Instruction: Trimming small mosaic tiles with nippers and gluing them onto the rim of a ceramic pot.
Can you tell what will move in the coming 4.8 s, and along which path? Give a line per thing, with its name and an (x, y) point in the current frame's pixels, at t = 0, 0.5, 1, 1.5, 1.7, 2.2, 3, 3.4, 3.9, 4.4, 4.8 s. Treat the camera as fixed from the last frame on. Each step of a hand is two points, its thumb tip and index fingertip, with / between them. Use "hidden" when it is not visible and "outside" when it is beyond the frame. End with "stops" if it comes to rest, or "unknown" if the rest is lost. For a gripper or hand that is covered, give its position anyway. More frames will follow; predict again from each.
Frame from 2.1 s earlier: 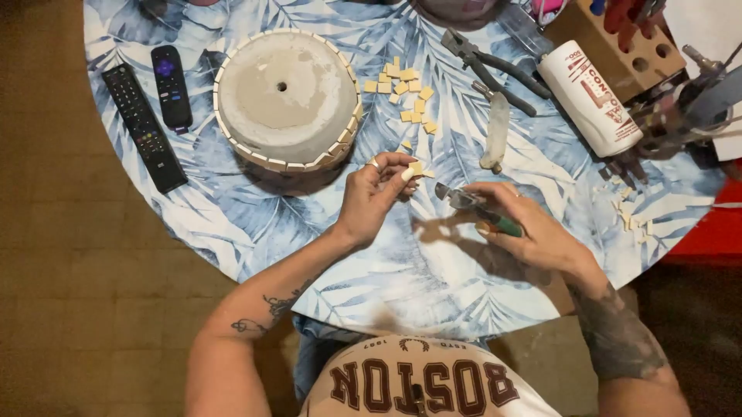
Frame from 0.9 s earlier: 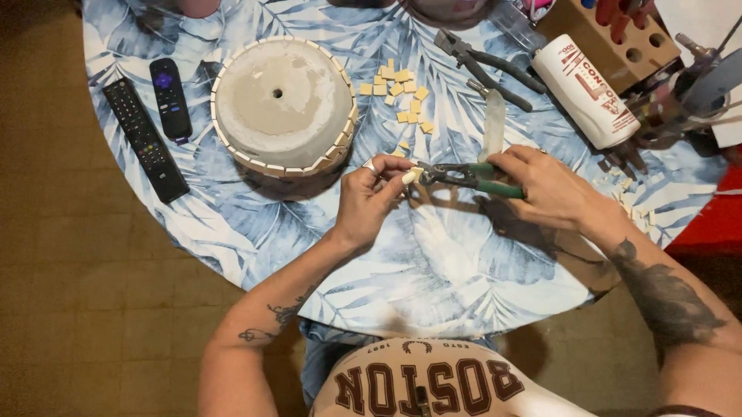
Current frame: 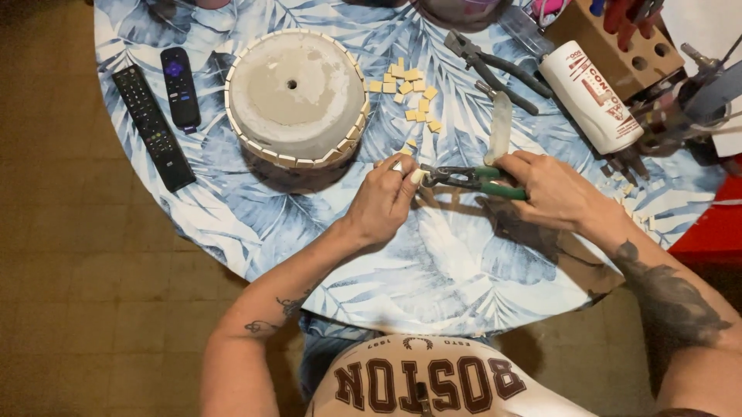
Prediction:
green-handled tile nippers: (468, 178) (464, 180) (462, 177) (463, 175) (459, 170) (537, 142) stops
small yellow mosaic tile: (422, 175) (420, 176) (419, 173) (420, 172) (412, 165) hidden hidden hidden hidden hidden (437, 177)
white sandpaper sheet: (710, 35) (710, 35) (710, 35) (710, 35) (710, 35) (710, 35) (710, 35) (710, 35) (574, 163) (507, 227) (474, 258)
left hand: (418, 170)/(418, 183) (418, 173)/(415, 189) (418, 171)/(416, 187) (420, 167)/(418, 185) (409, 161)/(409, 178) (406, 168)/(398, 164) (421, 167)/(433, 165) (432, 173)/(431, 175) (445, 246)/(447, 243) (440, 159)/(438, 154) (428, 182)/(428, 175)
right hand: (498, 190)/(498, 172) (496, 194)/(498, 179) (490, 193)/(499, 183) (487, 185)/(494, 178) (485, 185)/(488, 166) (535, 182)/(573, 154) (646, 166)/(674, 145) unknown

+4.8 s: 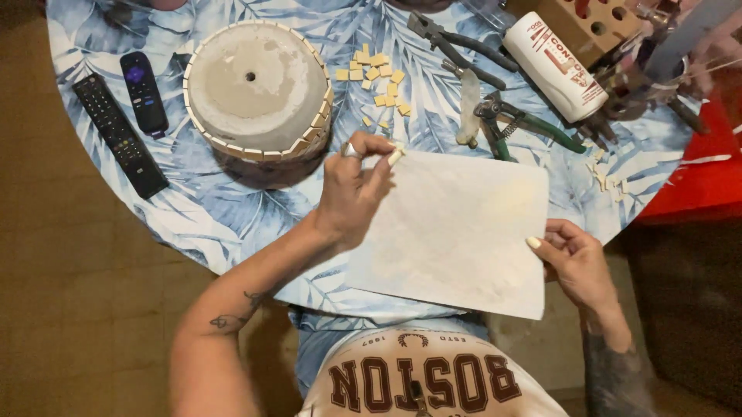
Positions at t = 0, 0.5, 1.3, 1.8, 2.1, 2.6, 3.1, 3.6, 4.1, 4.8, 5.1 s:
small yellow mosaic tile: (400, 152) (392, 172) (400, 179) (412, 172) (419, 172) (414, 177) (428, 187) (486, 143) (497, 142) hidden hidden
white sandpaper sheet: (450, 232) (418, 218) (413, 212) stops
left hand: (391, 157)/(391, 150) (387, 175)/(391, 165) (394, 186)/(401, 174) (407, 174)/(404, 158) (414, 188)/(410, 161) (412, 183)/(412, 168) (410, 264)/(411, 212) (415, 281)/(410, 220) (420, 273)/(413, 210) stops
right hand: (533, 242)/(535, 225) (494, 207)/(505, 204) (504, 145)/(511, 139) (421, 174)/(414, 160) (424, 172)/(417, 168) (429, 165)/(413, 184) (427, 177)/(428, 192) (494, 139)/(494, 140) (499, 146)/(504, 145) (401, 176)/(412, 177) (447, 215)/(457, 213)

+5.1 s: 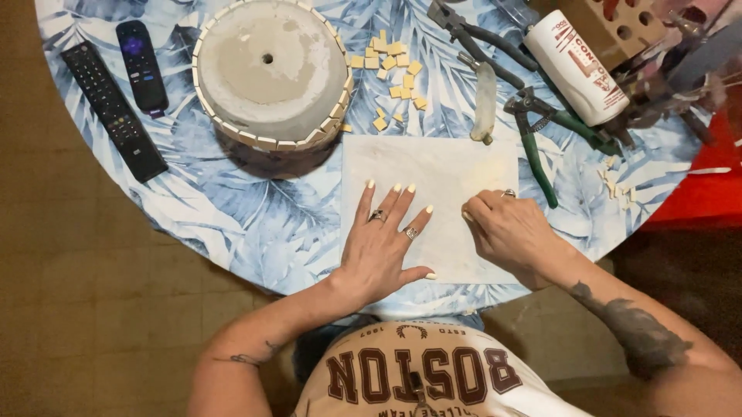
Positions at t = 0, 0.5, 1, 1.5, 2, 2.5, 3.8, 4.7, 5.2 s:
left hand: (436, 274)/(430, 211) (437, 274)/(430, 211) (436, 274)/(429, 213) (438, 275)/(431, 214) (439, 275)/(433, 211) (441, 278)/(432, 213) (436, 276)/(429, 213) (438, 274)/(430, 213) (452, 258)/(438, 199)
right hand: (465, 216)/(475, 215) (444, 193)/(452, 195) (401, 155)/(406, 159) (415, 165)/(423, 172) (465, 214)/(474, 221) (476, 224)/(486, 229) (476, 230)/(484, 235) (400, 156)/(408, 160) (491, 210)/(487, 218)

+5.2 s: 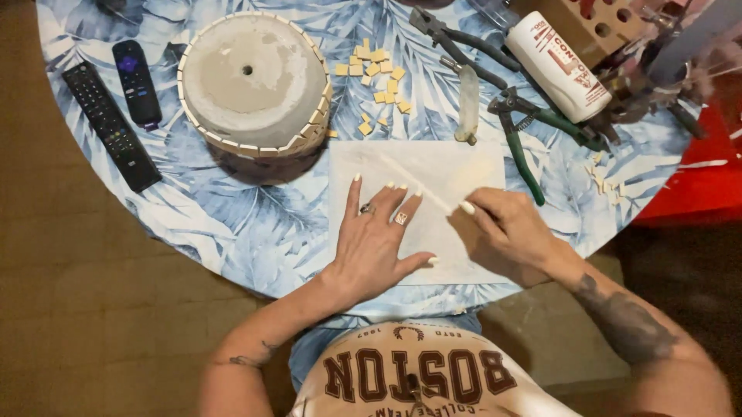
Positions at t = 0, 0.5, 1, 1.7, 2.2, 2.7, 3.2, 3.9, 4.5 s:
left hand: (433, 258)/(418, 200) (421, 214)/(422, 179) (422, 211)/(423, 204) (414, 210)/(411, 195) (416, 231)/(409, 205) (409, 268)/(415, 235) stops
right hand: (473, 210)/(470, 217) (434, 188)/(428, 205) (434, 195)/(433, 222) (424, 199)/(424, 220) (426, 203)/(428, 220) (398, 185)/(408, 189) (449, 217)/(461, 221) (433, 211)/(446, 214) (439, 214)/(454, 216)

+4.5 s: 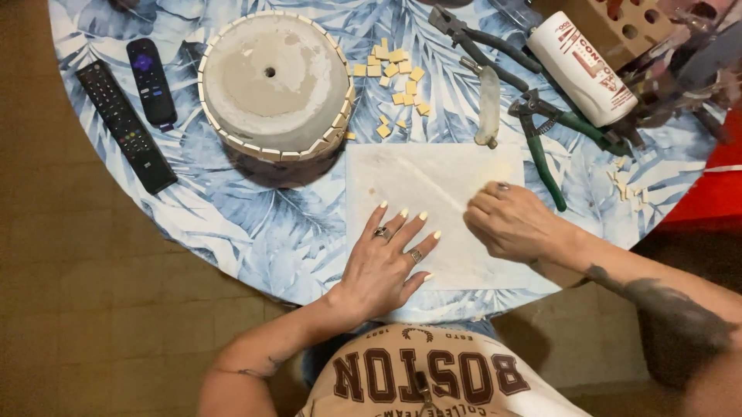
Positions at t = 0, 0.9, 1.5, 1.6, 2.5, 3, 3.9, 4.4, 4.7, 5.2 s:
small yellow mosaic tile: hidden (468, 206) (452, 205) (450, 210) (451, 219) (455, 219) hidden hidden hidden hidden
left hand: (430, 274)/(438, 239) (456, 244)/(452, 196) (447, 226)/(449, 195) (446, 224)/(448, 199) (449, 230)/(453, 209) (442, 246)/(440, 213) (433, 280)/(437, 243) stops
right hand: (465, 220)/(479, 222) (477, 201)/(468, 216) (459, 204)/(446, 226) (454, 207)/(441, 230) (459, 217)/(437, 237) (459, 211)/(458, 236) (448, 214)/(461, 217) (396, 166)/(408, 168) (470, 229)/(483, 234) (458, 218)/(469, 219)

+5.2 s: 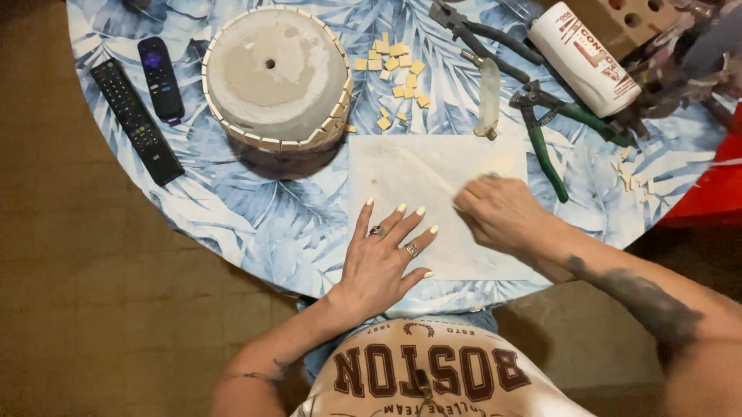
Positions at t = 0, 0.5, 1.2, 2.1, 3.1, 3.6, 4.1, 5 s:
small yellow mosaic tile: hidden (447, 187) (439, 195) (433, 202) (292, 145) (284, 142) (288, 147) (288, 147)
left hand: (430, 272)/(434, 234) (443, 215)/(440, 171) (433, 206)/(444, 180) (426, 208)/(435, 186) (275, 174)/(271, 157) (277, 152)/(272, 147) (276, 159)/(260, 149) (265, 175)/(248, 167)
right hand: (455, 209)/(466, 211) (458, 181)/(444, 204) (448, 192)/(430, 208) (436, 199)/(424, 203) (308, 141)/(302, 140) (304, 129)/(296, 134) (315, 149)/(309, 137) (303, 171)/(283, 142)

